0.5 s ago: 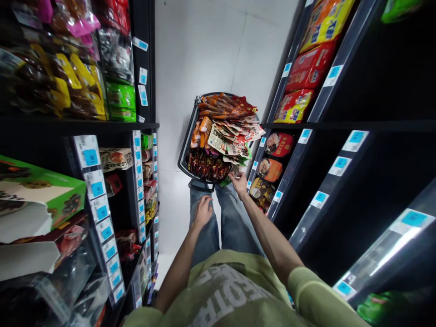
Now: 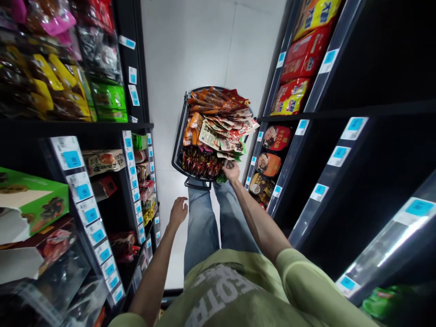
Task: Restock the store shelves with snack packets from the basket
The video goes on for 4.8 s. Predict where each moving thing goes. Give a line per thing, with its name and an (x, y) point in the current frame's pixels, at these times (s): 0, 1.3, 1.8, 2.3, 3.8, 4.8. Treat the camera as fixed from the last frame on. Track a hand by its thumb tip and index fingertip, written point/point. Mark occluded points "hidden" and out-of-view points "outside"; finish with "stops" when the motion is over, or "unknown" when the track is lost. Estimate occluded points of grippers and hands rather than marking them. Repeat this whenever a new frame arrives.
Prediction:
stack of green and white snack packets: (228, 171) (282, 262) outside outside outside outside
left hand: (185, 204)/(189, 199) (277, 270)/(263, 247) unknown
right hand: (222, 167)/(228, 163) (294, 276)/(289, 260) unknown

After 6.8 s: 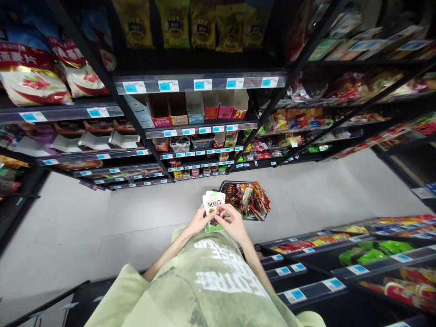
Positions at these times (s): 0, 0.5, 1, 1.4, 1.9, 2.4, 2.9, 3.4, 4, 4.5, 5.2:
left hand: (216, 212)/(218, 205) (212, 208)/(203, 191) (213, 210)/(207, 194) (213, 210)/(206, 196) (216, 218)/(208, 196) (214, 217)/(209, 199) (214, 216)/(209, 198) (213, 218)/(213, 208) (212, 214)/(210, 206) (206, 210)/(203, 202) (206, 211)/(206, 204)
right hand: (217, 216)/(216, 207) (222, 211)/(222, 206) (220, 213)/(222, 207) (219, 213)/(221, 209) (219, 214)/(219, 208) (219, 212)/(222, 208) (219, 212)/(221, 208) (220, 212)/(219, 207) (219, 213)/(219, 211) (230, 207)/(230, 204) (227, 207)/(227, 205)

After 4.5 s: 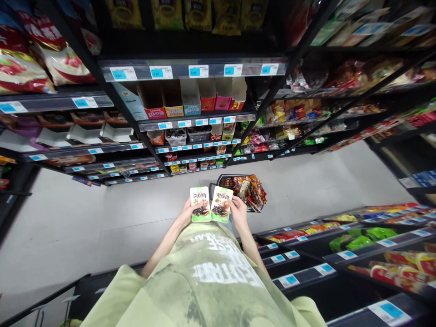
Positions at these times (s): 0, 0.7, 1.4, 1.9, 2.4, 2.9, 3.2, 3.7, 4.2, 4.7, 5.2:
right hand: (228, 200)/(228, 197) (224, 200)/(224, 198) (217, 204)/(216, 201) (212, 209)/(214, 201) (216, 206)/(217, 202) (230, 199)/(232, 200) (216, 205)/(217, 204) (214, 205)/(212, 202) (217, 204)/(218, 204) (231, 200)/(233, 200) (216, 206)/(216, 203)

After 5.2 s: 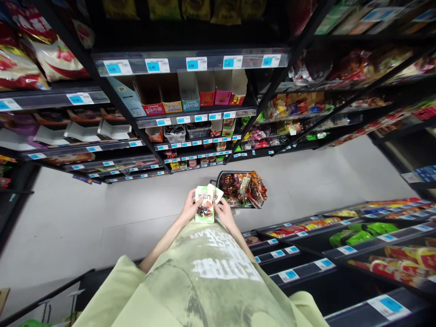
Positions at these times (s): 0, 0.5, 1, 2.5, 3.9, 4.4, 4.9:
stack of green and white snack packets: (206, 203) (205, 204) (217, 198) (222, 184) (253, 173) (275, 169) (265, 157)
left hand: (204, 198)/(198, 190) (203, 198)/(198, 190) (218, 194)/(207, 181) (220, 177)/(218, 175) (251, 175)/(251, 171) (278, 169)/(273, 165) unknown
right hand: (215, 204)/(216, 200) (214, 203)/(211, 202) (221, 199)/(223, 193) (218, 190)/(226, 183) (253, 176)/(250, 171) (274, 170)/(271, 167) (267, 159)/(262, 155)

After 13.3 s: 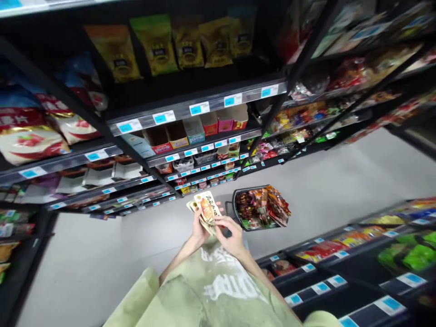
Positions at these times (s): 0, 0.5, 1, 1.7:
stack of cream and orange snack packets: (206, 211) (201, 218) (217, 220) (236, 224)
left hand: (203, 209)/(214, 203) (201, 219)/(207, 203) unknown
right hand: (218, 229)/(215, 226) (230, 224)/(225, 227) (237, 223)/(235, 216) (248, 222)/(250, 220)

